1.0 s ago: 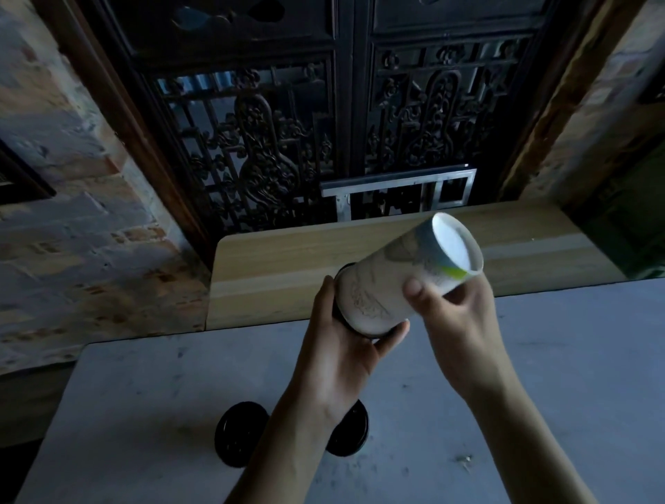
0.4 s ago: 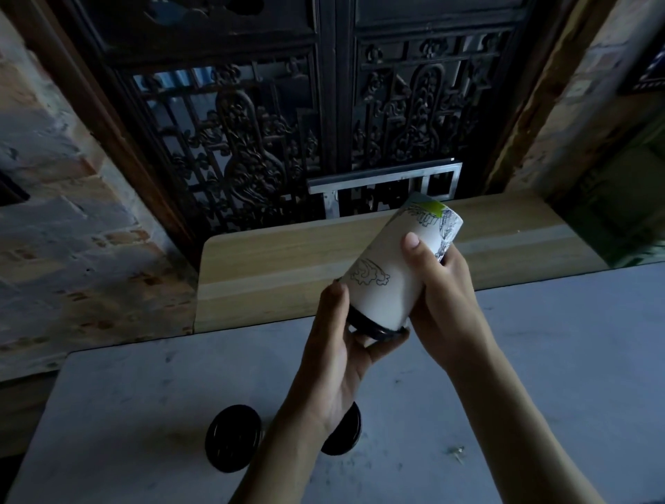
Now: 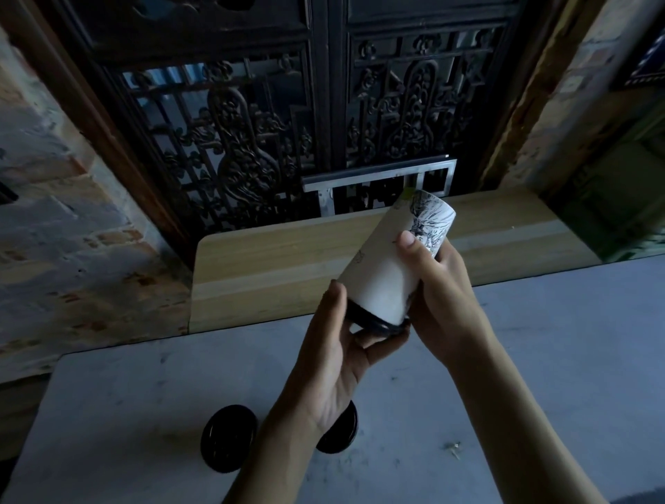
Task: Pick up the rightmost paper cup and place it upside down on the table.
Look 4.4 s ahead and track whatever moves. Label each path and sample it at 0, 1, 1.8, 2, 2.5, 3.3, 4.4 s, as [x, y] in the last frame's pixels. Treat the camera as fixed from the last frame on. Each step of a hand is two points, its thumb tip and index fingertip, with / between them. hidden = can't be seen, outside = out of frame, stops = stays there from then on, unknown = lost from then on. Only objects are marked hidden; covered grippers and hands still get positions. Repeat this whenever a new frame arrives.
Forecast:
printed paper cup with black lid: [395, 264] [395, 269] [392, 269] [381, 268] [377, 305] [435, 385] [434, 411]
left hand: [353, 278]/[378, 282] [346, 281]/[386, 287] [344, 289]/[391, 293] [344, 291]/[370, 284] [336, 304]/[362, 289] [415, 381]/[415, 372] [412, 412]/[412, 407]
right hand: [398, 234]/[384, 229] [395, 243]/[395, 230] [393, 238]/[400, 229] [386, 250]/[410, 216] [377, 307]/[365, 273] [458, 366]/[435, 369] [453, 389]/[438, 390]

